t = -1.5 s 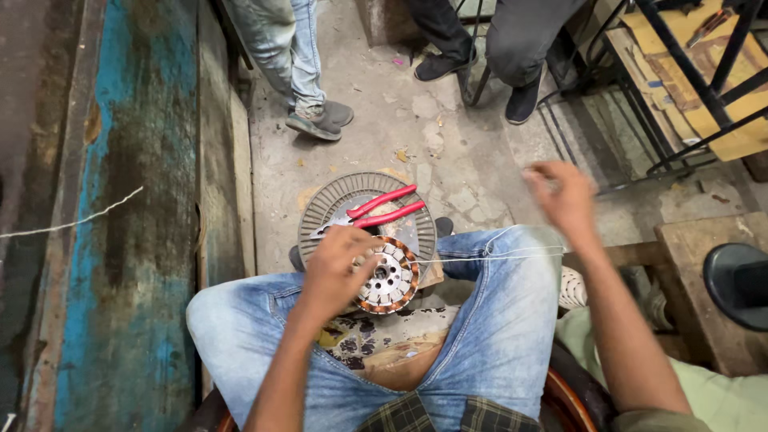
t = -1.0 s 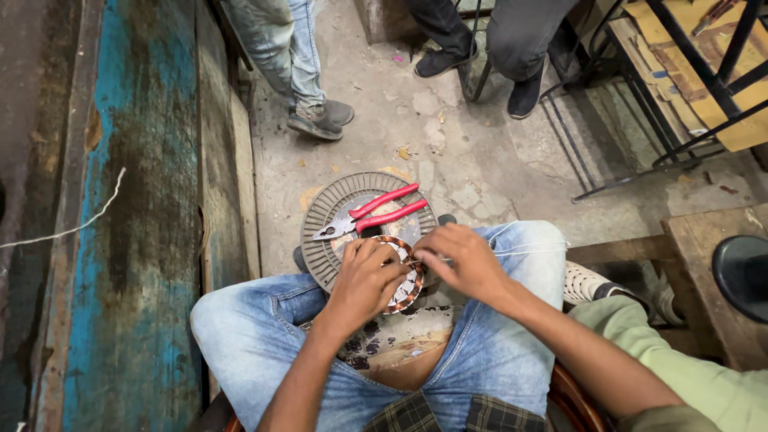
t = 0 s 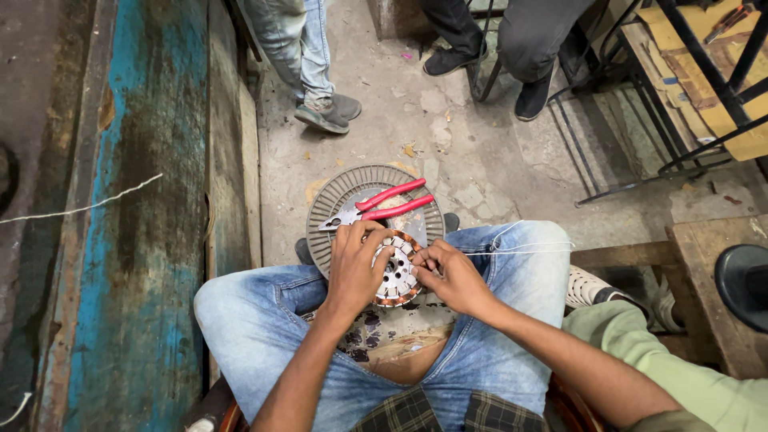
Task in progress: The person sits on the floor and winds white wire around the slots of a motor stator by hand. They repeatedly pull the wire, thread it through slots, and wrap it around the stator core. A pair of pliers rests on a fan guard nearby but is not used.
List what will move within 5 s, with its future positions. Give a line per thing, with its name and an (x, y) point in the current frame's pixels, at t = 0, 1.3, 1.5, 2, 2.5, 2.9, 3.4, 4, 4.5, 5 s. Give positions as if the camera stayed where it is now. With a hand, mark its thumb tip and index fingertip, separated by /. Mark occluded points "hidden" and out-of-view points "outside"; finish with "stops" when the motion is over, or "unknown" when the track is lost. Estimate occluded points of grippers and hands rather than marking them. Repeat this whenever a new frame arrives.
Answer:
white winding wire: (504, 251) (506, 246) (514, 248) (504, 247) (510, 250) (513, 248) (364, 290) (514, 208) (443, 210) (466, 239)
left hand: (392, 250)/(390, 232) (388, 250)/(376, 233) (386, 250)/(374, 233) (383, 251)/(374, 235) (406, 260)/(408, 246) (395, 263)/(387, 265) (332, 225)/(363, 191) (233, 296)/(274, 292) (88, 194)/(123, 200) (443, 249)/(425, 258)
right hand: (414, 272)/(416, 265) (411, 254)/(417, 242) (429, 230)/(437, 226) (408, 257)/(411, 248) (409, 269)/(417, 257) (407, 267)/(409, 257) (391, 368)/(402, 359) (753, 135)/(729, 133) (752, 191)/(729, 197) (473, 254)/(455, 201)

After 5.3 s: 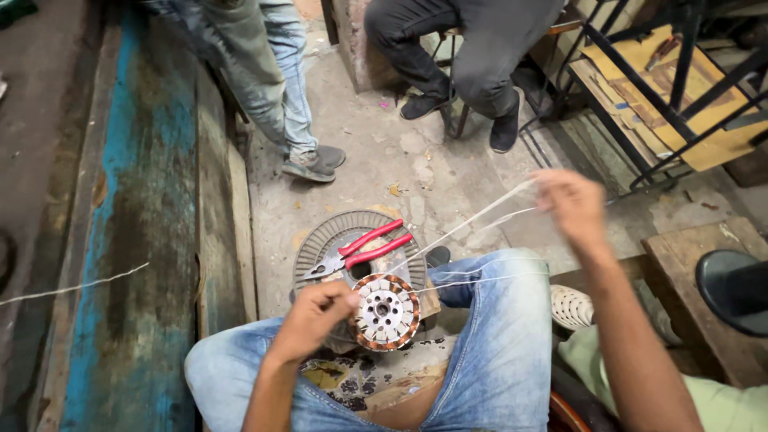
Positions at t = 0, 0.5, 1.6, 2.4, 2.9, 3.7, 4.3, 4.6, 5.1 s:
white winding wire: (468, 222) (482, 283) (495, 278) (486, 280) (483, 280) (494, 277) (495, 283) (444, 265) (484, 233)
left hand: (357, 299)/(353, 315) (372, 283)/(367, 280) (387, 300)/(381, 293) (386, 299)/(380, 293) (385, 300)/(380, 291) (401, 300)/(400, 291) (395, 299)/(390, 292) (411, 324)/(403, 323) (192, 298)/(214, 316)
right hand: (546, 181)/(533, 175) (491, 218)/(491, 206) (418, 286)/(404, 272) (413, 275)/(402, 260) (415, 305)/(396, 289) (412, 294)/(408, 285) (406, 288)/(407, 281) (464, 241)/(471, 235) (713, 157)/(734, 153)

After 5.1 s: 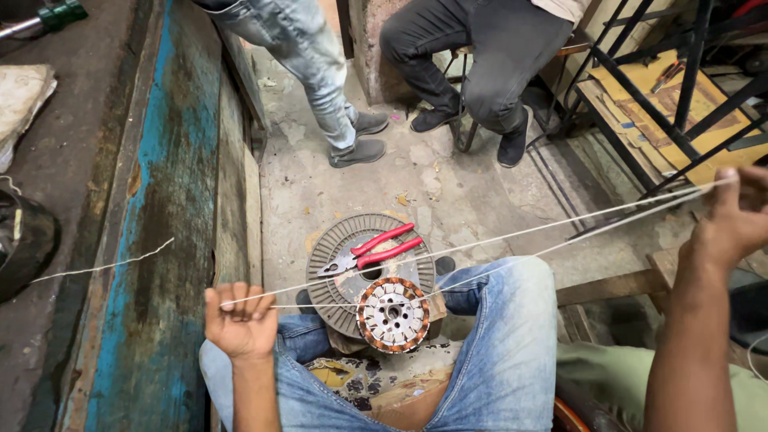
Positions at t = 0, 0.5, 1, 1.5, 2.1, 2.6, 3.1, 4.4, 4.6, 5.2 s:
white winding wire: (492, 240) (464, 286) (496, 240) (474, 283) (490, 247) (513, 290) (498, 286) stops
left hand: (207, 293)/(227, 312) (406, 329)/(414, 328) (360, 313)/(369, 310) (317, 297)/(325, 292) (369, 300)/(378, 296) (386, 305)/(383, 292) (397, 312)/(391, 300) (413, 311)/(408, 292) (416, 307)/(413, 294) (406, 314)/(405, 316)
right hand: (717, 175)/(737, 172) (497, 244)/(476, 233) (597, 184)/(610, 188) (563, 223)/(584, 206) (534, 217)/(532, 205) (429, 294)/(420, 282) (422, 312)/(407, 290) (419, 300)/(422, 296) (418, 301)/(421, 299) (414, 309)/(410, 298)

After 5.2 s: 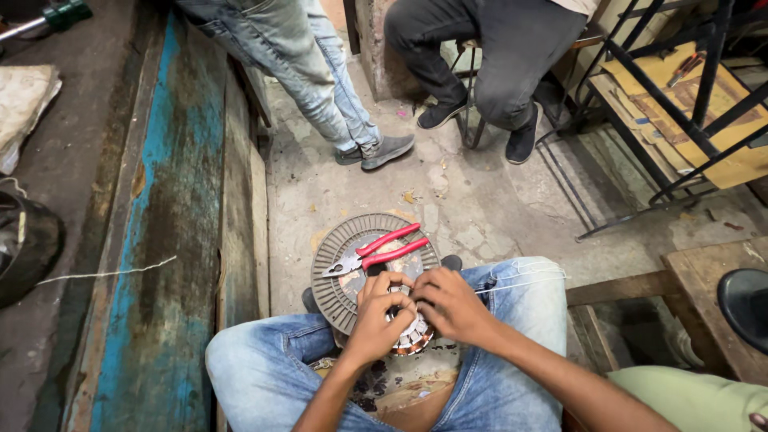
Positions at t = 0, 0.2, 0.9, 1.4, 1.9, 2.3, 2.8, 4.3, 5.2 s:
white winding wire: (504, 286) (420, 290) (471, 239) (478, 284) (433, 298) (532, 270) (434, 300) (501, 284) (499, 285)
left hand: (412, 314)/(411, 316) (383, 317)/(377, 333) (183, 312)/(198, 315) (264, 270)/(283, 264) (413, 308)/(418, 311) (336, 294)/(345, 298) (400, 305)/(394, 294) (401, 306)/(396, 296) (388, 317)/(381, 327)
right hand: (420, 309)/(416, 298) (437, 278)/(440, 268) (704, 179)/(717, 183) (600, 261)/(612, 258) (459, 300)/(451, 300) (701, 214)/(696, 214) (438, 282)/(433, 272) (416, 302)/(422, 299) (413, 326)/(416, 317)

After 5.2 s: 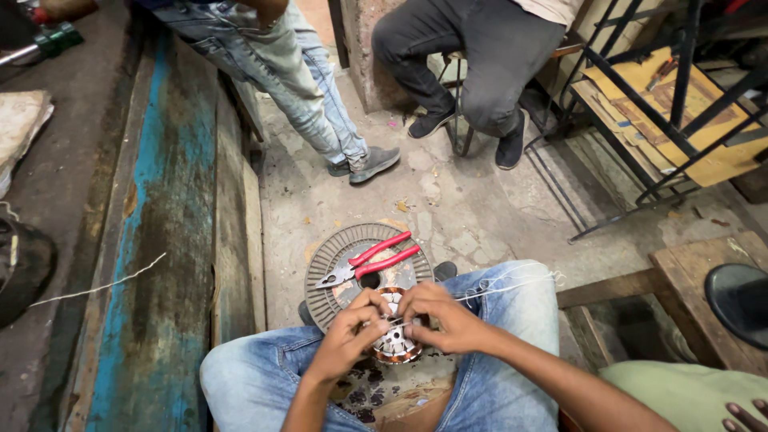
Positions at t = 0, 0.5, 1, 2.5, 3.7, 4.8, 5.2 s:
white winding wire: (492, 290) (476, 229) (466, 215) (414, 315) (482, 288) (465, 258) (459, 246)
left hand: (384, 327)/(377, 337) (277, 302)/(285, 310) (181, 277)/(188, 272) (381, 310)/(377, 299) (393, 316)/(390, 306) (416, 330)/(411, 317) (312, 312)/(317, 325)
right hand: (409, 334)/(412, 325) (648, 160)/(625, 160) (767, 144)/(765, 142) (420, 323)/(411, 309) (419, 324)/(417, 314) (421, 316)/(421, 313) (590, 219)/(582, 216)

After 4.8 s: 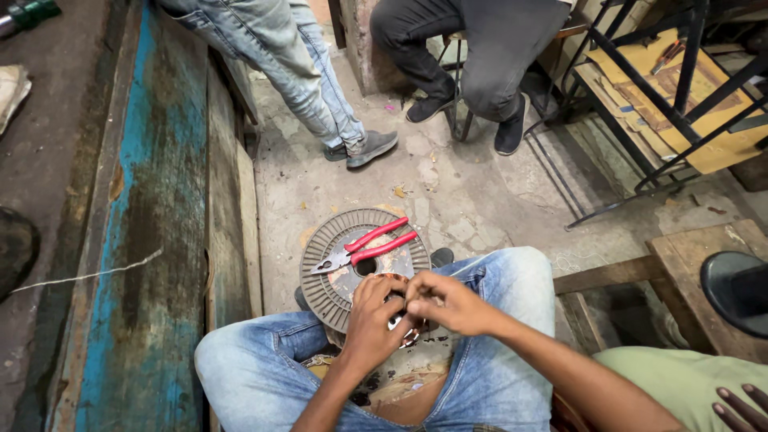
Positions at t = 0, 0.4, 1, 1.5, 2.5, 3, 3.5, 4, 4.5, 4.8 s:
white winding wire: (463, 245) (456, 232) (464, 259) (452, 249) (481, 279) (499, 275) stops
left hand: (412, 316)/(407, 303) (308, 297)/(313, 310) (269, 281)/(284, 287) (366, 310)/(368, 319) (378, 305)/(380, 307) (389, 304)/(383, 298) (398, 309)/(392, 302) (398, 310)/(392, 303) (406, 311)/(402, 296) (405, 310)/(400, 308)
right hand: (417, 302)/(417, 298) (590, 205)/(582, 202) (608, 199)/(630, 196) (497, 238)/(489, 238) (500, 222)/(505, 223) (422, 304)/(413, 291) (426, 306)/(404, 287) (418, 305)/(418, 296) (411, 298)/(412, 293) (418, 302)/(415, 290)

